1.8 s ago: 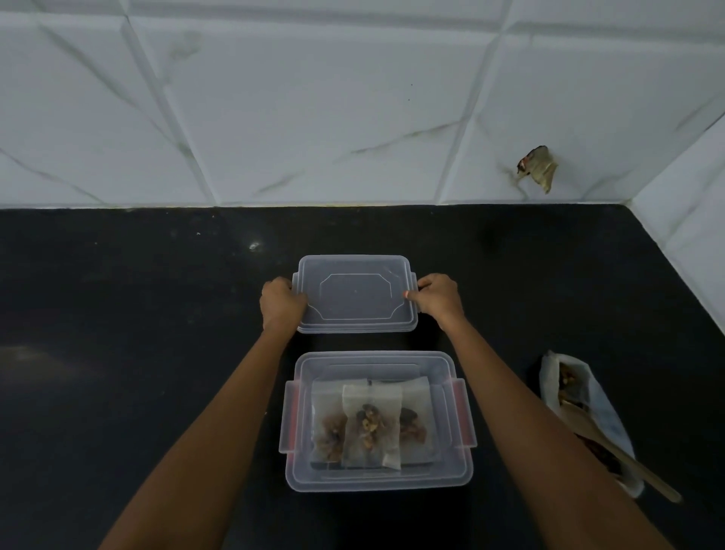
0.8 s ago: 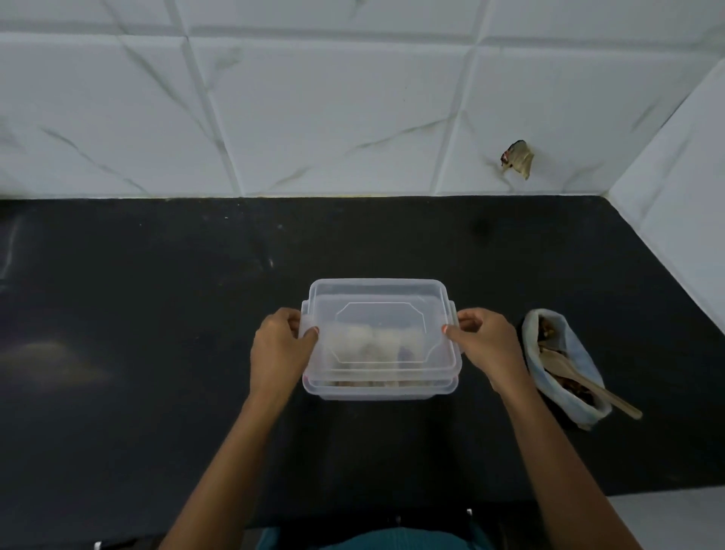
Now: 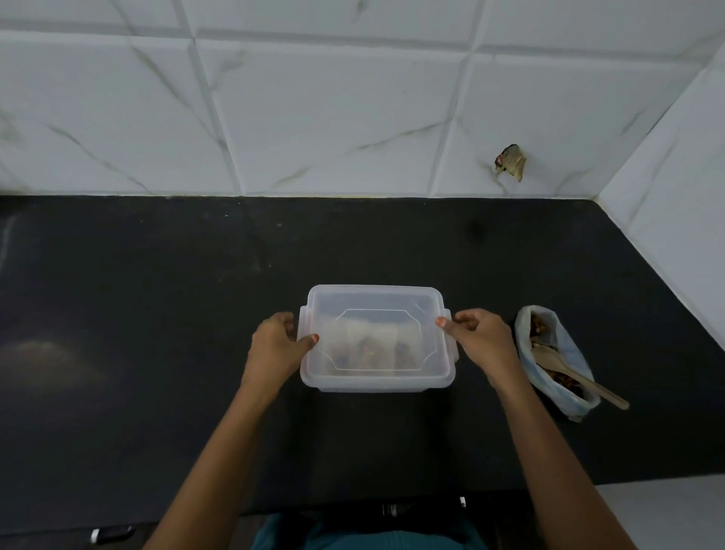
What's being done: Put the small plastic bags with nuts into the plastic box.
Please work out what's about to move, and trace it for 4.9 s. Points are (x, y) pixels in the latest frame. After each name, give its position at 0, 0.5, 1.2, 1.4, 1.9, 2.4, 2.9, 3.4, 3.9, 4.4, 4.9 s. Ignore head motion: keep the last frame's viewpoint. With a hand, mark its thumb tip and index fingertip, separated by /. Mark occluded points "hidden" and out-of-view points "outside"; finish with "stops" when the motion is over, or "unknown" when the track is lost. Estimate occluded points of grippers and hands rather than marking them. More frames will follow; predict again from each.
left hand: (316, 332)/(292, 310) (318, 299)/(311, 299) (318, 295)/(303, 293) (317, 317)/(297, 301) (313, 355)/(298, 336) (364, 324)/(350, 285) (382, 324)/(366, 283) (411, 331)/(392, 287) (412, 331)/(392, 287) (399, 323)/(386, 290) (296, 321)/(316, 331)
right hand: (437, 318)/(453, 311) (431, 293)/(431, 302) (430, 295)/(434, 300) (440, 302)/(459, 293) (434, 357)/(443, 341) (387, 323)/(404, 282) (442, 293)/(438, 280) (447, 318)/(442, 319) (433, 314)/(432, 324) (437, 311)/(460, 289) (338, 325)/(356, 284)

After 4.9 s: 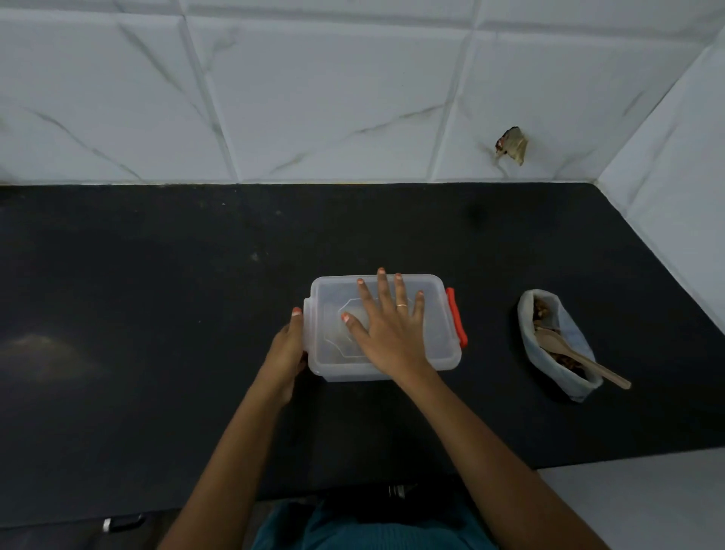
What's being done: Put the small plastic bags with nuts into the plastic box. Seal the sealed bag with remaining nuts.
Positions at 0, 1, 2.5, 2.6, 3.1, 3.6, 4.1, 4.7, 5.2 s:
clear plastic lid: (382, 323) (383, 324) (368, 221) (367, 216) stops
clear plastic box with red latches: (382, 336) (383, 335) (368, 237) (367, 232) stops
left hand: (301, 309)/(321, 319) (318, 319)/(304, 293) (319, 213)/(308, 207) (318, 208)/(308, 203) (322, 212)/(312, 208) (326, 208)/(301, 191) (398, 246)/(381, 205) (526, 326)/(510, 286) (543, 339)/(526, 312)
right hand: (344, 313)/(360, 271) (343, 315)/(361, 272) (411, 206)/(419, 198) (408, 201)/(418, 194) (406, 203)/(415, 198) (406, 204)/(424, 193) (434, 249)/(449, 219) (566, 341)/(571, 315) (589, 359)/(586, 356)

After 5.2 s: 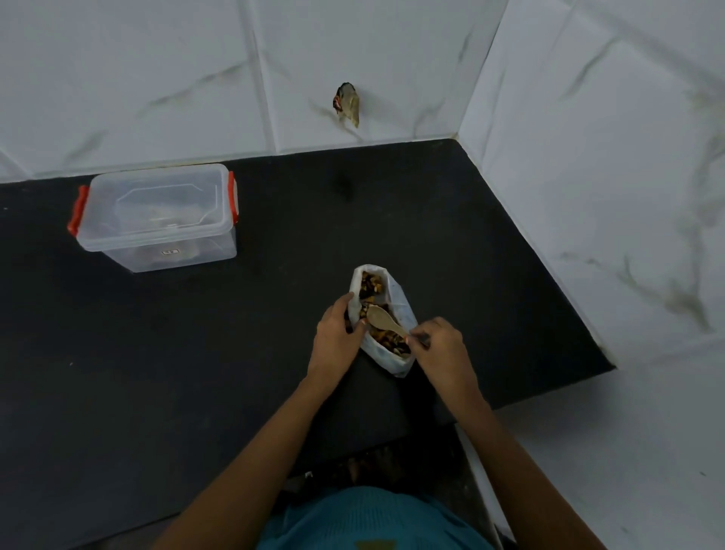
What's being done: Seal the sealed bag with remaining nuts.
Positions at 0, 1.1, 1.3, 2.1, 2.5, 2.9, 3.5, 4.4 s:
wooden spoon: (401, 331) (344, 223) (320, 217) (310, 214) stops
zip bag of nuts with blue seal: (383, 321) (381, 322) (374, 326) (369, 330) (370, 329) (380, 320) (383, 320) (367, 323)
left hand: (366, 319)/(354, 291) (355, 312)/(350, 297) (355, 312)/(350, 298) (355, 311)/(351, 298) (355, 312)/(351, 297) (355, 308)/(351, 300) (362, 259)/(368, 259) (318, 299)/(322, 298)
right hand: (409, 333)/(411, 329) (352, 230)/(348, 232) (324, 222)/(322, 226) (311, 223)/(316, 223) (311, 216)/(316, 220) (351, 233)/(353, 239) (416, 342)/(416, 348) (414, 308)/(411, 309)

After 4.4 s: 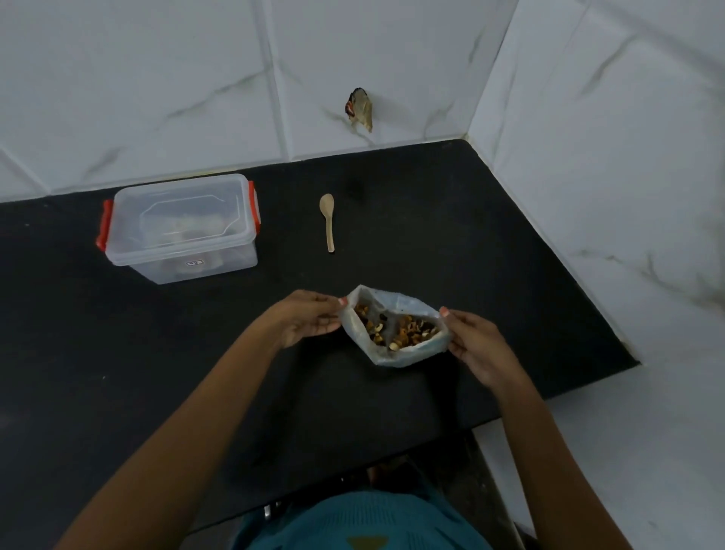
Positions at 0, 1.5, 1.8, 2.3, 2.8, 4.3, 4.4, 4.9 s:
zip bag of nuts with blue seal: (394, 327) (375, 327) (375, 325) (378, 316) (378, 318) (382, 314) (383, 319) (390, 305)
left hand: (345, 304)/(347, 303) (313, 306)/(317, 306) (313, 312)/(314, 310) (311, 298)/(326, 304) (326, 310)/(334, 312) (323, 290)/(319, 290) (326, 293)/(326, 296) (321, 282)/(337, 280)
right hand: (440, 310)/(436, 311) (434, 311)/(428, 310) (436, 312)/(430, 313) (446, 307)/(426, 306) (429, 308)/(422, 308) (446, 297)/(442, 292) (445, 298)/(433, 295) (461, 290)/(447, 285)

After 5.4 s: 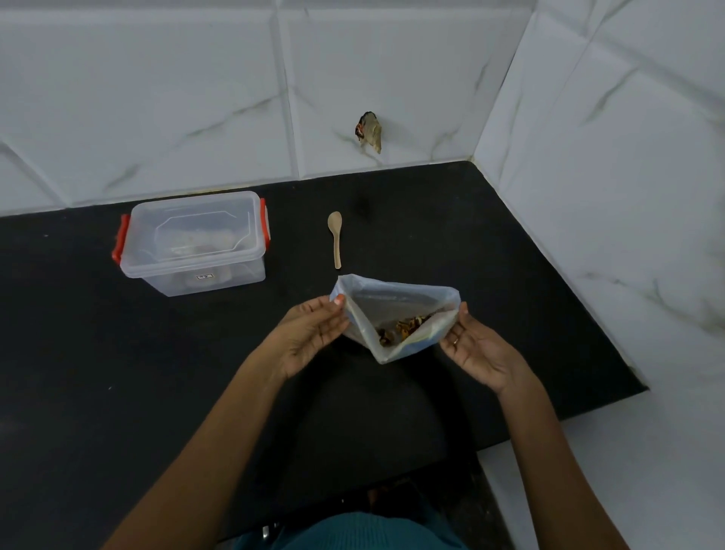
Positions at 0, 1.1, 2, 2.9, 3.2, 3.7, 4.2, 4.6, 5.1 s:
left hand: (343, 301)/(349, 297) (330, 299)/(328, 294) (339, 297)/(347, 300) (352, 297)/(354, 292) (340, 299)/(349, 286) (327, 277)/(342, 279) (322, 268)/(325, 269) (330, 278)/(324, 277) (333, 284)/(334, 282)
right hand: (460, 309)/(439, 301) (463, 312)/(455, 304) (457, 312)/(453, 310) (454, 313)/(450, 300) (458, 311)/(462, 300) (462, 300)/(462, 295) (460, 307)/(459, 296) (464, 305)/(466, 299) (465, 303)/(468, 299)

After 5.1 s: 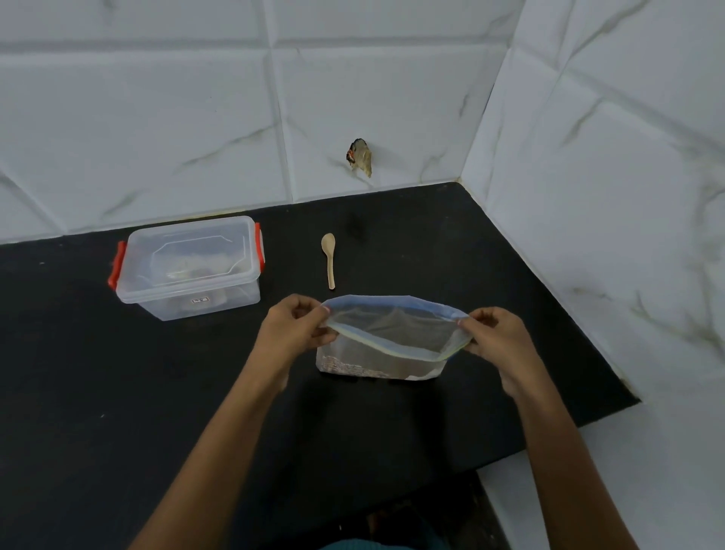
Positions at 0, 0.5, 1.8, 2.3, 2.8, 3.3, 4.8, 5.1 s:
zip bag of nuts with blue seal: (391, 337) (397, 328) (395, 331) (396, 334) (400, 333) (401, 329) (403, 326) (404, 319)
left hand: (327, 305)/(328, 303) (334, 301)/(347, 306) (320, 299)/(331, 293) (326, 289)/(329, 284) (329, 287)/(329, 287) (333, 288)/(330, 278) (328, 291)/(336, 277) (325, 273)/(333, 270)
right hand: (456, 320)/(459, 316) (460, 318)/(449, 316) (477, 313)/(476, 303) (472, 317)/(467, 305) (478, 312)/(468, 315) (487, 310)/(482, 302) (478, 310)/(481, 294) (491, 281)/(486, 281)

